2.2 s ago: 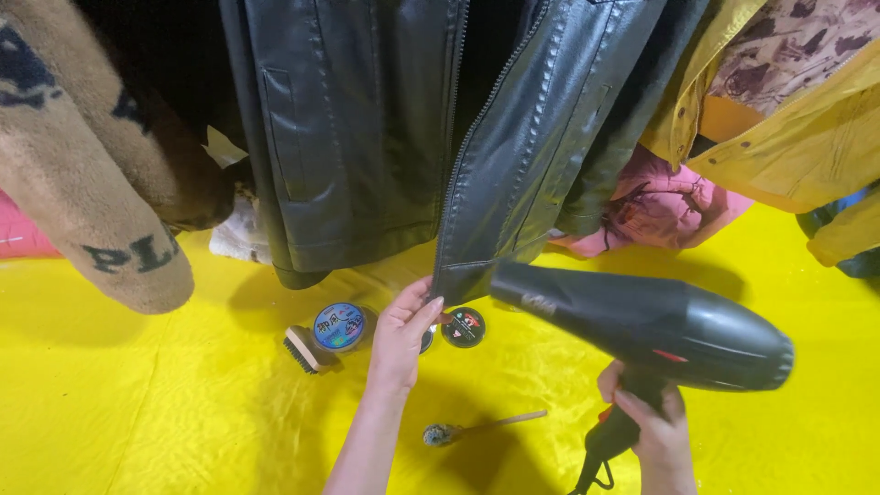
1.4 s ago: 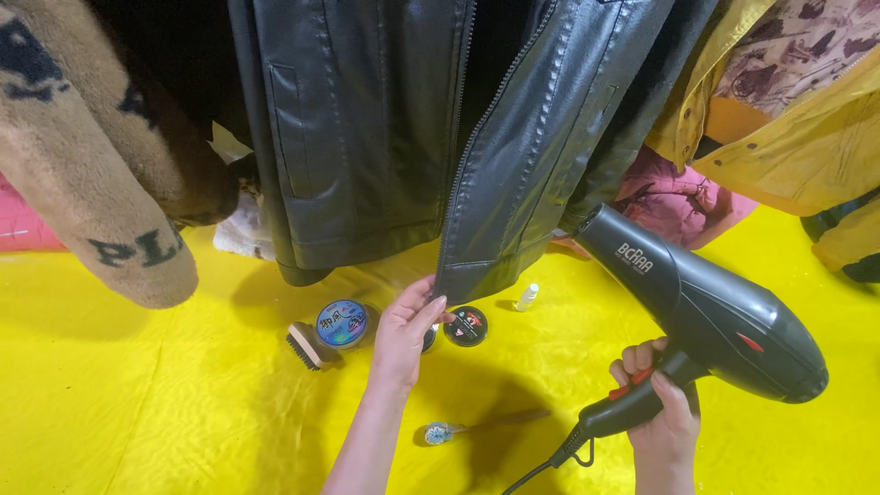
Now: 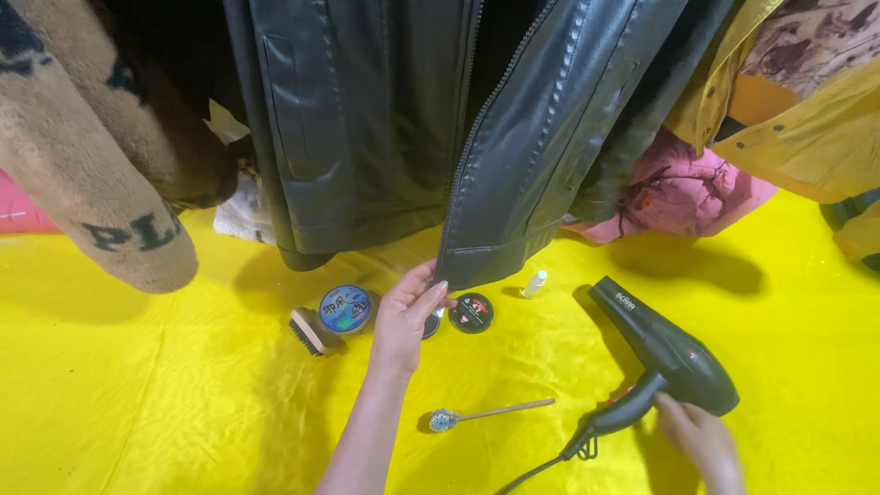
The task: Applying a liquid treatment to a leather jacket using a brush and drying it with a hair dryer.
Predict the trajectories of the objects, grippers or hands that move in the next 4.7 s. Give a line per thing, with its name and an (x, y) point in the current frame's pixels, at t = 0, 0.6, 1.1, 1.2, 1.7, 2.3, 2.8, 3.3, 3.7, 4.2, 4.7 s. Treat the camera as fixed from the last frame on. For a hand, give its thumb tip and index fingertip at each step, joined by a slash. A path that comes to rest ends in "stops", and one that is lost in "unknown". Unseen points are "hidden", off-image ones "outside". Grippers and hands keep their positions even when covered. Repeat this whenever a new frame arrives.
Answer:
black hair dryer: (667, 357) (684, 351) stops
wooden-handled applicator brush with blue-white head: (484, 412) (487, 385) (470, 333) (466, 335) (480, 355) (521, 282) (583, 233) (528, 264) (531, 275) (525, 275) (541, 259)
black leather jacket: (465, 131) (462, 145) (458, 144) (457, 145) (457, 128) (472, 115) stops
left hand: (443, 287)/(445, 260) (431, 278)/(434, 253) (430, 281)/(432, 254) (433, 279)/(433, 255) (427, 279)/(428, 252) (452, 282)/(454, 259) (449, 285)/(452, 259) (447, 286)/(449, 260) (446, 286)/(448, 260) (443, 285)/(444, 257) (440, 282)/(440, 256)
right hand: (670, 397)/(670, 420) (515, 397)/(512, 386) (499, 353)/(495, 338) (492, 354)/(488, 337) (506, 368)/(499, 359) (553, 306)/(546, 291) (592, 291)/(594, 272) (552, 310)/(541, 281) (550, 309)/(546, 293) (529, 315)/(529, 316) (535, 308)/(525, 304)

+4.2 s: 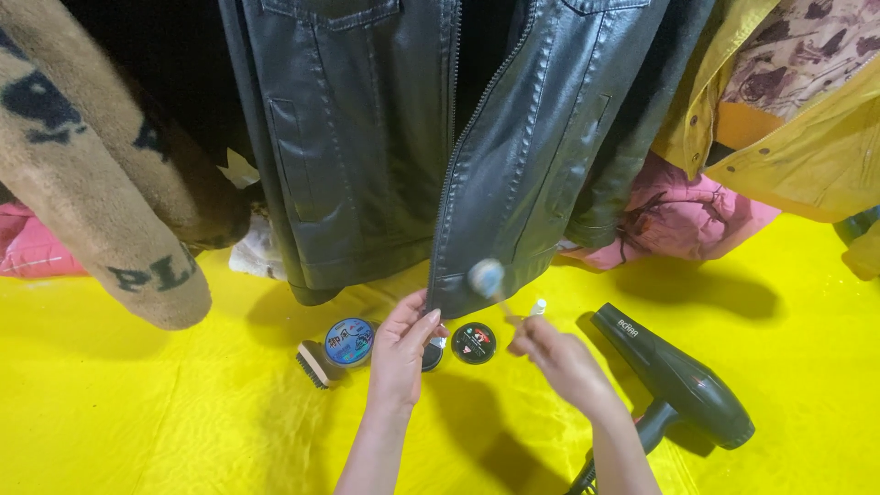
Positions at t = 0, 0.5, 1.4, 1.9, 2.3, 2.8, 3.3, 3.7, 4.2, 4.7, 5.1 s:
wooden-handled applicator brush with blue-white head: (505, 308) (521, 292) (549, 176) (541, 159) (505, 213) (547, 220) (600, 188) (577, 219) (547, 254) (485, 307) (537, 277)
right hand: (522, 345)/(523, 346) (528, 338)/(520, 334) (598, 209)/(597, 191) (601, 195)/(590, 181) (571, 246)/(557, 232) (595, 252)/(586, 234) (620, 237)/(610, 220) (587, 268)/(581, 252) (576, 287)/(572, 272) (531, 319)/(521, 312) (541, 324)/(534, 320)

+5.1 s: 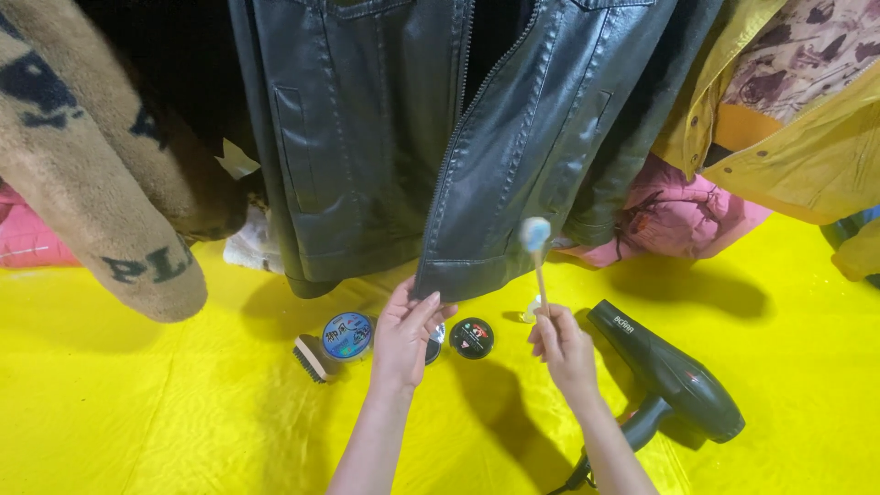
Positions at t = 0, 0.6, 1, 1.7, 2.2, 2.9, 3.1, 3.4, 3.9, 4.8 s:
wooden-handled applicator brush with blue-white head: (539, 272) (484, 323) (505, 308) (517, 290) (526, 252) (505, 244) (536, 183) (541, 180) (573, 114) (552, 175)
right hand: (542, 319)/(536, 315) (494, 358)/(488, 351) (497, 353)/(490, 346) (526, 340)/(513, 327) (564, 283)/(560, 270) (571, 253)/(560, 246) (593, 220)/(588, 212) (600, 218)/(595, 208) (618, 176)/(619, 151) (610, 219)/(606, 199)

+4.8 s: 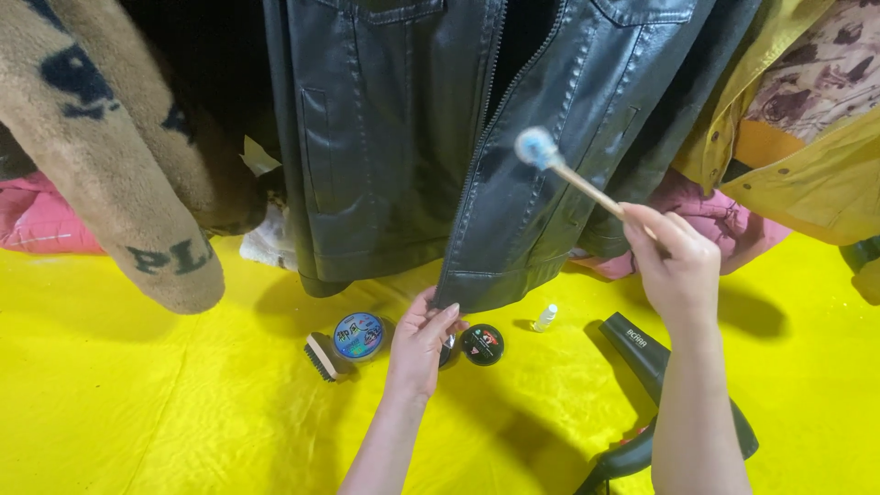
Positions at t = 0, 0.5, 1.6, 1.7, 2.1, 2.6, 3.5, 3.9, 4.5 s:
wooden-handled applicator brush with blue-white head: (577, 182) (529, 261) (553, 277) (536, 297) (527, 388) (519, 386) stops
small white spray bottle: (546, 318) (546, 318) (546, 318) (546, 318) (546, 318) (551, 314) (548, 281) (543, 212) (562, 292)
right hand: (630, 227)/(628, 208) (586, 292)/(581, 281) (571, 336)/(572, 324) (556, 340)/(555, 332) (565, 380)/(561, 372) (546, 328)/(549, 292) (548, 286)/(538, 263) (573, 210)/(571, 183) (549, 297)/(552, 291)

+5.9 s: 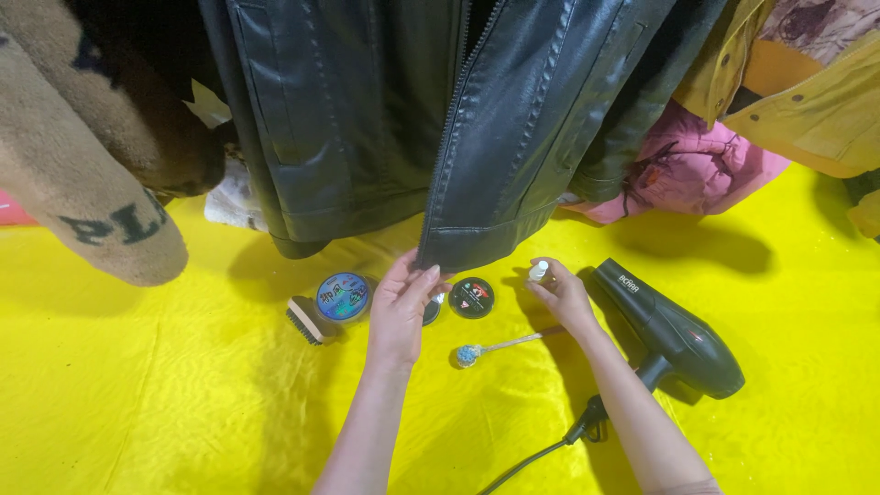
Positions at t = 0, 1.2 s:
wooden-handled applicator brush with blue-white head: (505, 344) (475, 310)
right hand: (529, 289)/(532, 260) (512, 328)/(508, 314)

